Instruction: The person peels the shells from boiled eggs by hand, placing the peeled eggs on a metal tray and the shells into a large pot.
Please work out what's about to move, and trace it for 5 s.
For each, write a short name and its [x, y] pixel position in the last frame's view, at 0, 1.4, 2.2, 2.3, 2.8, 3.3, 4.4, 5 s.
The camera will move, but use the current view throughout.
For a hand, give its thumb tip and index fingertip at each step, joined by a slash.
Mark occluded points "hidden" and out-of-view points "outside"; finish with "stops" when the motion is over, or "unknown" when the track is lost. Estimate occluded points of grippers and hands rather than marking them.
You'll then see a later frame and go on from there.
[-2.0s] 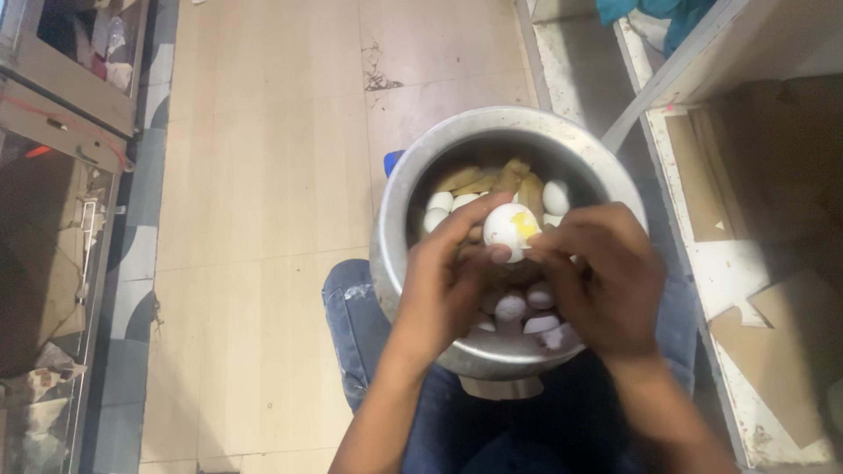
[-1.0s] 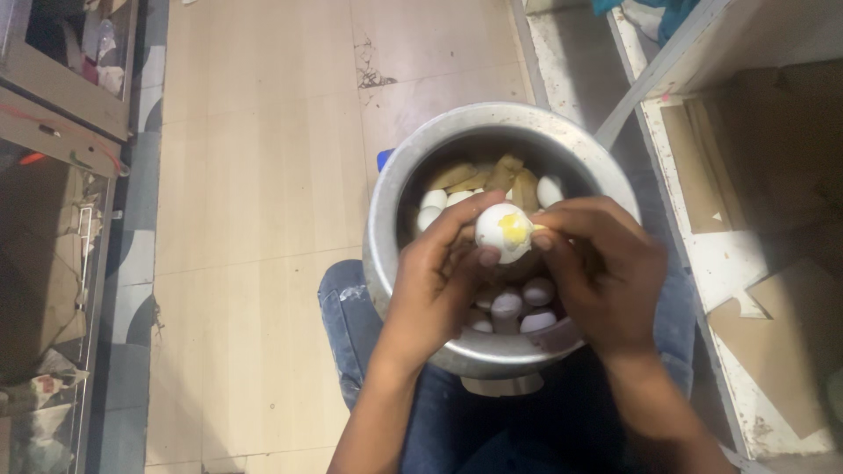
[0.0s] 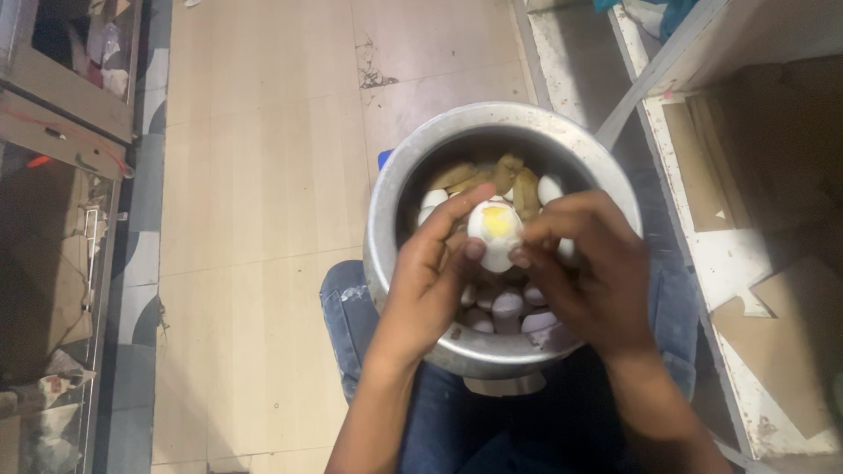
boiled egg with exposed yolk: [495, 233] [478, 226] [499, 236] [497, 238] [490, 238] [493, 237] [494, 224] [508, 230]
left hand: [484, 238]/[490, 186] [471, 238]/[472, 193] [489, 247]/[500, 193] [486, 254]/[500, 196] [478, 261]/[491, 188] [484, 247]/[489, 182] [505, 258]/[492, 184] [510, 269]/[504, 190]
right hand: [515, 247]/[528, 230] [502, 259]/[508, 222] [526, 228]/[522, 209] [527, 226]/[524, 217] [512, 244]/[516, 218] [528, 236]/[521, 227] [529, 215]/[529, 209] [540, 211]/[536, 208]

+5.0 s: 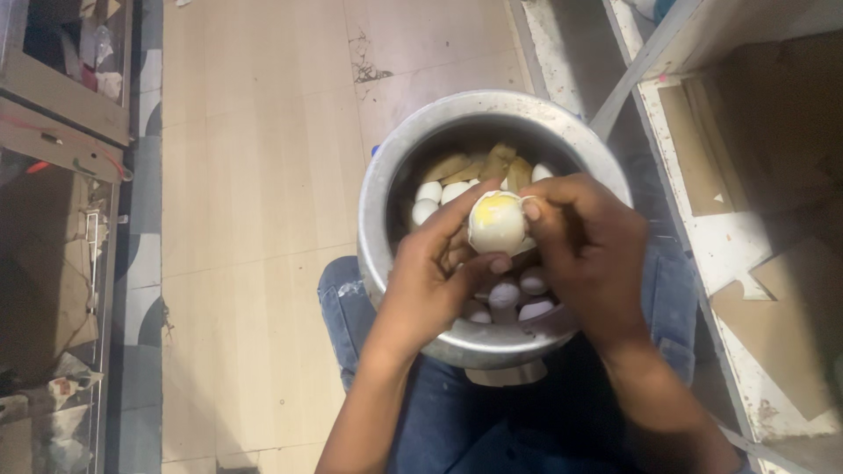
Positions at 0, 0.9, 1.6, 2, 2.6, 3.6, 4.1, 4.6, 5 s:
boiled egg with exposed yolk: [499, 222] [499, 220] [479, 218] [476, 210] [467, 208] [469, 217] [470, 216] [476, 211] [464, 203]
left hand: [502, 263]/[494, 182] [496, 251]/[495, 183] [495, 248]/[467, 172] [479, 227]/[475, 172] [469, 222]/[463, 169] [459, 208]/[469, 179] [470, 214]/[462, 183] [491, 234]/[481, 175] [478, 216]/[469, 186]
right hand: [531, 203]/[527, 200] [529, 210]/[530, 194] [554, 207]/[537, 197] [490, 240]/[502, 213] [517, 207]/[522, 201] [518, 226]/[522, 199] [496, 233]/[512, 201] [516, 219]/[527, 207] [540, 210]/[551, 207]

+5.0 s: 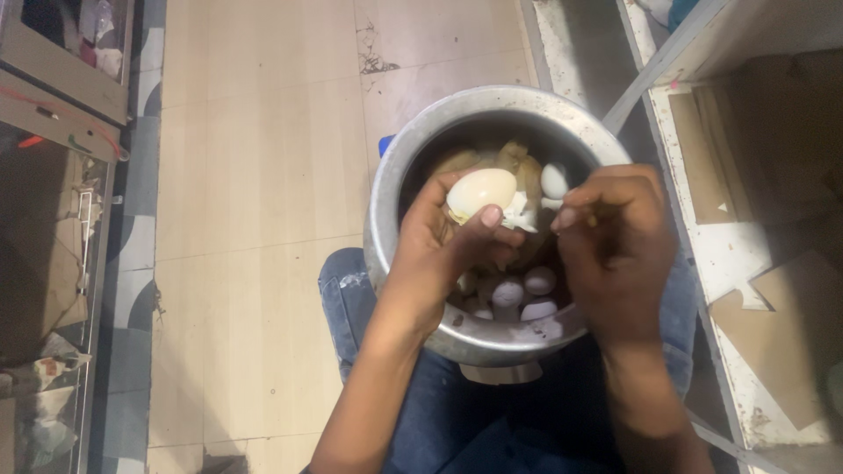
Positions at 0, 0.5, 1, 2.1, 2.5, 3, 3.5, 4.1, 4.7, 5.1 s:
boiled egg with exposed yolk: [483, 196] [497, 199] [489, 201] [500, 205] [489, 213] [492, 206] [502, 213] stops
left hand: [498, 209]/[488, 179] [494, 205]/[508, 194] [482, 198]/[500, 190] [508, 220]/[485, 195] [517, 231]/[506, 186] [517, 237]/[499, 186] [521, 249]/[508, 182] [514, 249]/[505, 182] [504, 244]/[506, 186] [503, 240]/[501, 182]
right hand: [561, 206]/[573, 204] [533, 217]/[537, 204] [551, 205]/[551, 206] [526, 221]/[551, 216] [507, 233]/[524, 216] [576, 220]/[592, 204] [522, 226]/[539, 208] [558, 206]/[554, 193] [517, 220]/[527, 207] [548, 210]/[564, 214]

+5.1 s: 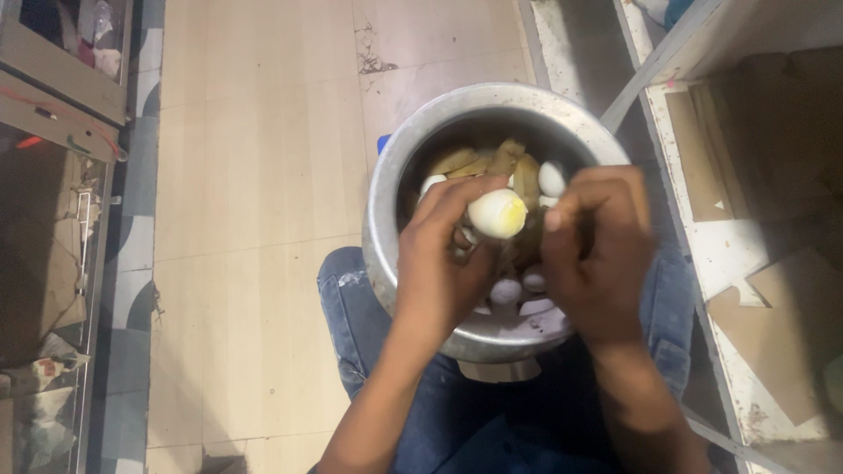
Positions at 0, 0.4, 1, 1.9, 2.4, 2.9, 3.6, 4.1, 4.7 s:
boiled egg with exposed yolk: [498, 213] [490, 214] [494, 222] [484, 207] [721, 230] hidden hidden hidden hidden
left hand: [502, 236]/[499, 179] [489, 245]/[491, 181] [493, 252]/[503, 187] [498, 229]/[472, 169] [492, 245]/[454, 161] [437, 225]/[434, 185] [388, 215]/[388, 198] [396, 218]/[393, 201] [399, 217]/[398, 200]
right hand: [547, 206]/[563, 210] [569, 206]/[557, 179] [512, 229]/[521, 216] [496, 249]/[507, 167] [680, 309]/[775, 233] outside [416, 237]/[417, 237] [424, 234]/[422, 225] [497, 317]/[455, 270]

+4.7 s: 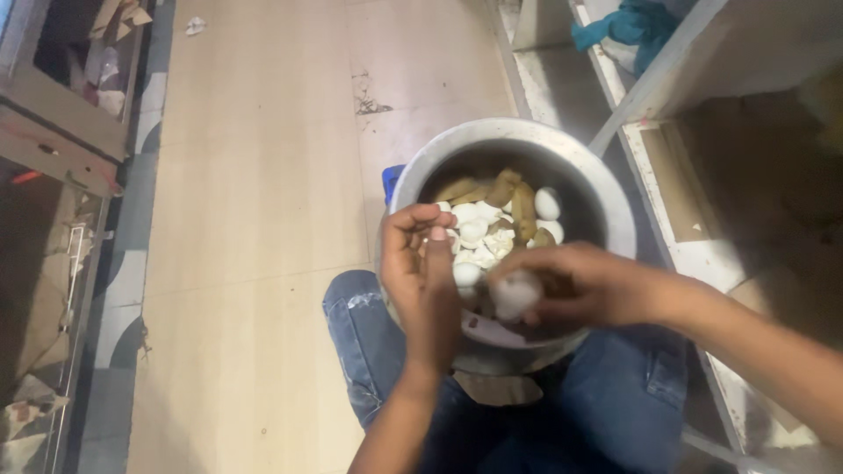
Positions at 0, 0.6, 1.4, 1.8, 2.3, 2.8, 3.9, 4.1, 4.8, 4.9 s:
white boiled egg in shell: [515, 294] [513, 298] [525, 227] [515, 229] [524, 233] [522, 232] [516, 240] stops
left hand: [439, 230]/[438, 214] [438, 229]/[439, 214] [537, 258]/[515, 199] [504, 258]/[511, 193] [521, 262]/[521, 195] [527, 259]/[525, 196] [522, 266]/[514, 211] [517, 257]/[513, 210] [527, 261]/[506, 211] [531, 258]/[504, 214]
right hand: [527, 325]/[484, 282] [517, 338]/[498, 309] [532, 250]/[523, 205] [530, 249]/[533, 203] [546, 237]/[554, 228] [539, 250]/[566, 228] [528, 244]/[543, 227] [527, 245]/[541, 226] [528, 244]/[548, 220] [523, 251]/[539, 222]

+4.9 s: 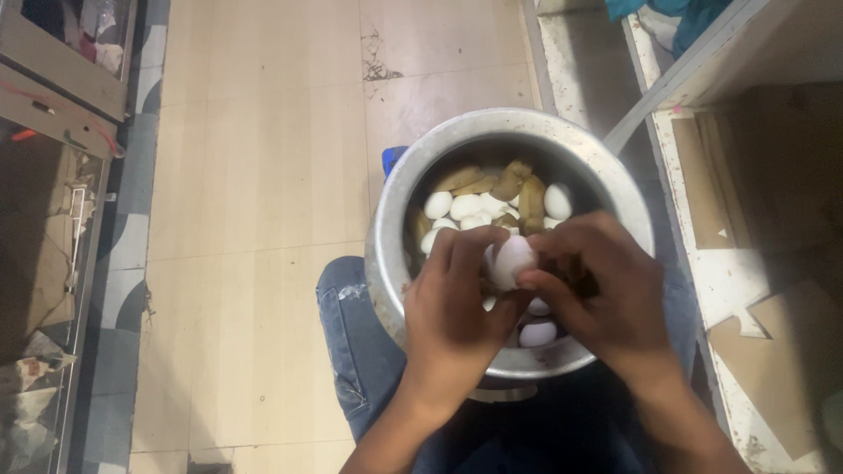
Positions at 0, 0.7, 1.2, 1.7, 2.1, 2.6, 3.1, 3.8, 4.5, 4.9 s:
white boiled egg in shell: [512, 262] [522, 277] [514, 257] [522, 264] [521, 261] [515, 265] [520, 263] [511, 274] [523, 263] [519, 255]
left hand: [531, 285]/[502, 234] [565, 311]/[516, 253] [512, 267]/[516, 226] [509, 274]/[523, 230] [502, 254]/[530, 220] [516, 280]/[525, 238] [534, 293]/[508, 235] [557, 322]/[534, 231] [506, 265]/[540, 219] [506, 265]/[525, 213]
right hand: [522, 275]/[544, 243] [541, 276]/[557, 261] [555, 270]/[570, 261] [552, 278]/[558, 268] [541, 284]/[561, 250] [536, 288]/[553, 274] [551, 287]/[564, 280] [534, 293]/[551, 276] [548, 283]/[557, 259] [547, 279]/[559, 266]

